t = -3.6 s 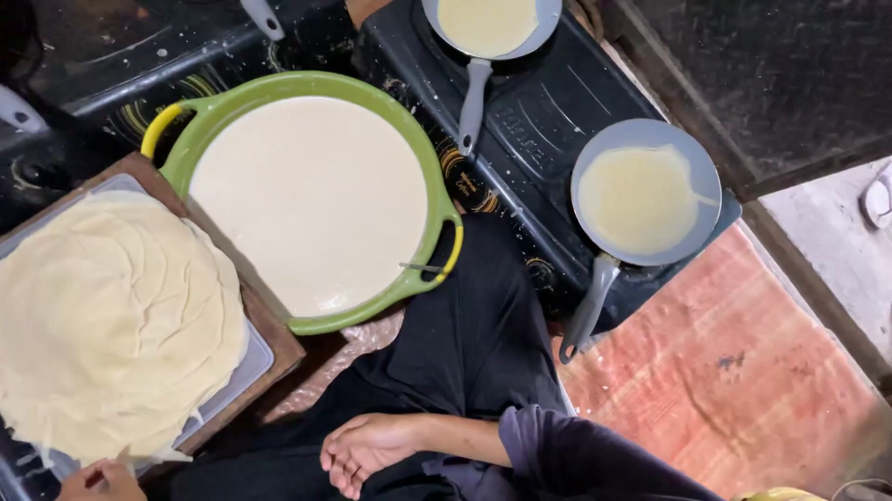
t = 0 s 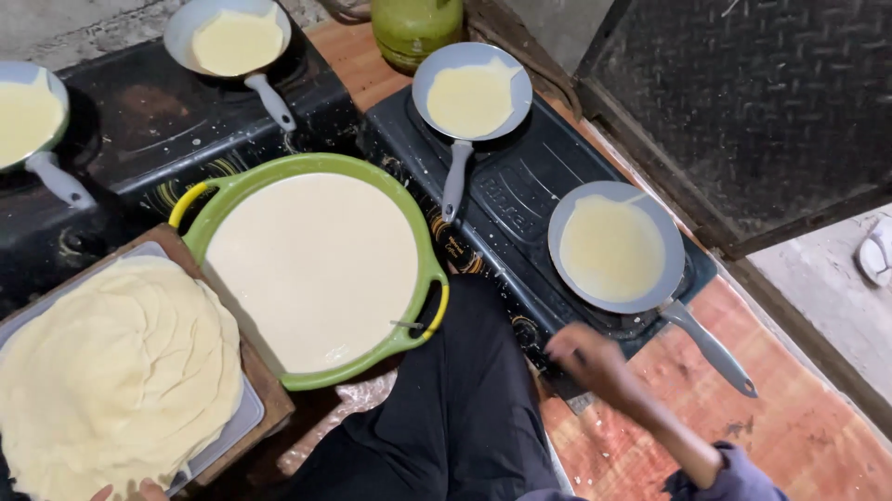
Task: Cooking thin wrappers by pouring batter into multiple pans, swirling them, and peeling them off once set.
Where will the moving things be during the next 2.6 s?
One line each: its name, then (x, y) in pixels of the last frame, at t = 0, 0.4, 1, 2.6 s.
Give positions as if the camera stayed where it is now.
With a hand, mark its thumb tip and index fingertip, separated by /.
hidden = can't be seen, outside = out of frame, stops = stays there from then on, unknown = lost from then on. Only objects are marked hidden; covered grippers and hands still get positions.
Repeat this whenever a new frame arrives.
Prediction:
right hand: (557, 351)/(554, 349) (401, 433)/(405, 436) (386, 427)/(387, 430) outside

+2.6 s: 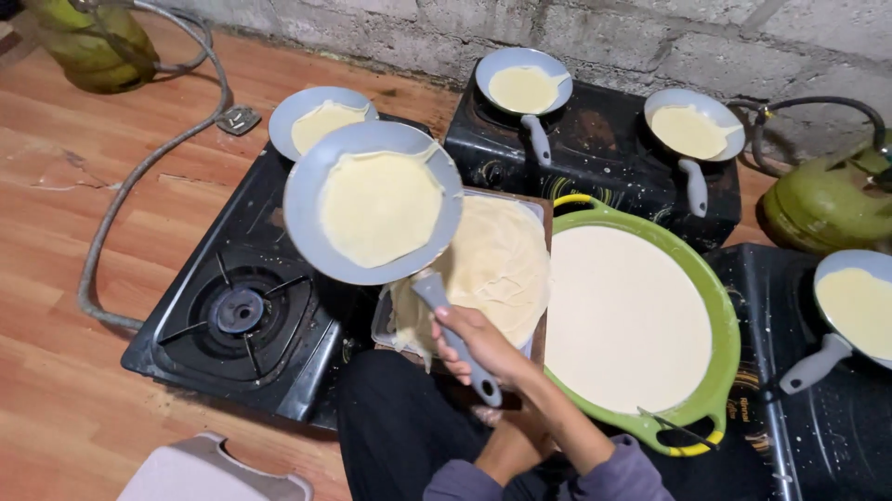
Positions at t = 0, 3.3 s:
grey frying pan: (374, 202) (203, 296)
grey frying pan: (321, 122) (386, 193)
thin pale wrapper: (323, 122) (383, 195)
left hand: (555, 433)/(548, 436) (584, 460)/(567, 464)
right hand: (440, 312)/(437, 338) (488, 273)/(485, 289)

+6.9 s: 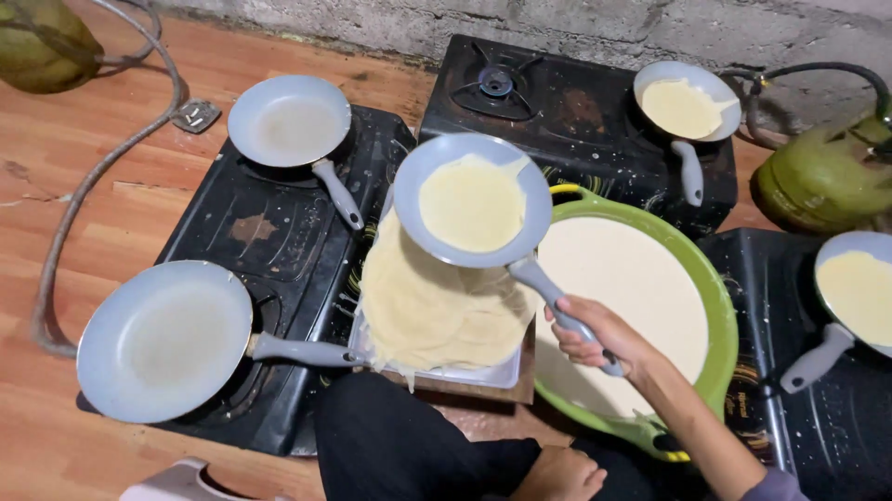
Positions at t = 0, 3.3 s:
grey frying pan with green outside: (472, 199) (500, 67)
brown-stained frying pan: (686, 102) (670, 131)
thin pale wrapper: (682, 109) (657, 139)
left hand: (597, 480)/(580, 483) (580, 480)/(562, 483)
right hand: (561, 303)/(551, 319) (697, 267)/(682, 274)

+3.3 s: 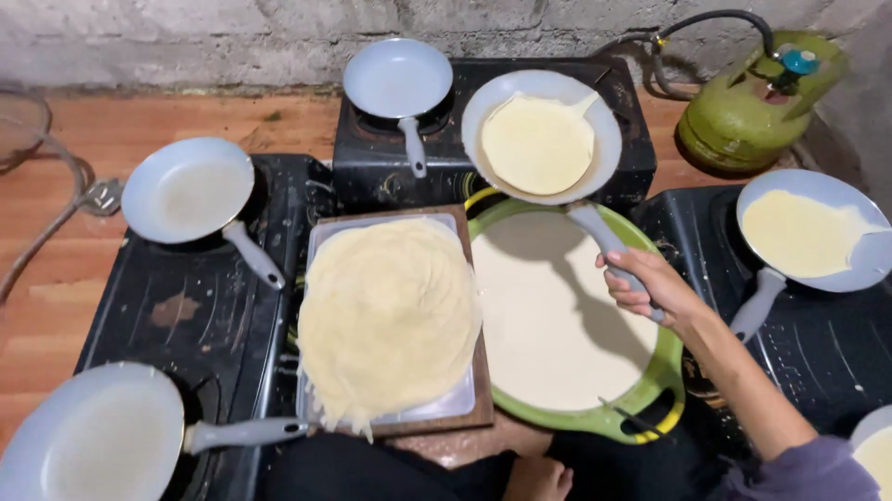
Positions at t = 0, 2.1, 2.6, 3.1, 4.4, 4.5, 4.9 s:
brown-stained frying pan: (541, 136) (596, 81) (579, 85) stops
grey frying pan with green outside: (814, 230) (814, 230) (831, 218) (821, 248) (412, 290) (421, 280) (773, 94)
thin pale wrapper: (801, 234) (801, 234) (817, 223) (810, 250) hidden hidden hidden
right hand: (612, 255)/(601, 265) (599, 137)/(599, 145) (777, 274)/(805, 268) (798, 332)/(787, 340) (522, 418)/(520, 388) (522, 413)/(521, 384) (717, 330)/(704, 326)

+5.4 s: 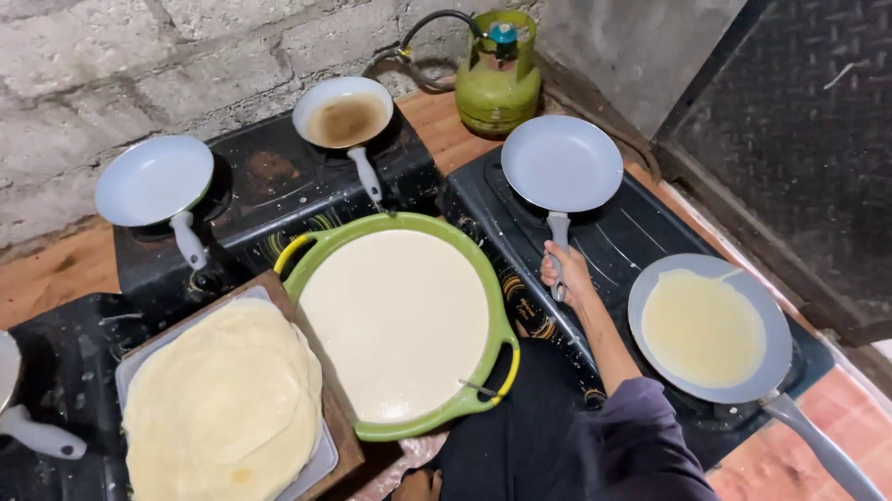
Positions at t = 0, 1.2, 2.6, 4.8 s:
grey frying pan: (709, 328) (709, 330) (157, 335) (710, 337)
thin pale wrapper: (702, 328) (698, 333) (226, 296) hidden
left hand: (438, 476)/(429, 481) (425, 477)/(419, 486) (431, 476)/(424, 485) outside
right hand: (549, 245)/(549, 250) (805, 442)/(796, 458) (307, 426)/(322, 435) (652, 420)/(675, 418)

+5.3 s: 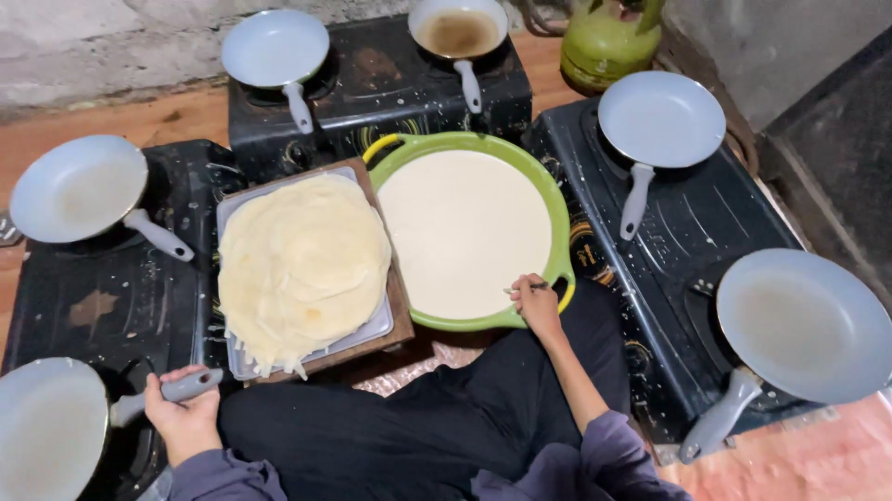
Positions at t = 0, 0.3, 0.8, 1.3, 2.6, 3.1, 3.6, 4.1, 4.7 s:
grey frying pan: (42, 434) (42, 421) (189, 210) (333, 194) (359, 210) (409, 220) (456, 240) (449, 217) (445, 194)
metal ladle: (527, 288) (518, 297) (524, 272) (495, 252) (523, 268) (547, 257) (536, 228) (521, 212) (487, 252)
left hand: (151, 380)/(162, 385) (150, 397)/(162, 406) (321, 343)/(321, 342) (397, 344)/(398, 344) (386, 352)/(388, 344) (419, 360)/(402, 333) (469, 366)/(470, 368) (476, 369)/(472, 372) (477, 378)/(473, 376)
right hand: (524, 282)/(514, 292) (513, 297)/(519, 308) (538, 326)/(536, 323) (516, 296)/(513, 296) (556, 290)/(552, 302) (620, 254)/(612, 265) (593, 270)/(586, 285) (569, 311)/(570, 319) (577, 414)/(589, 401)

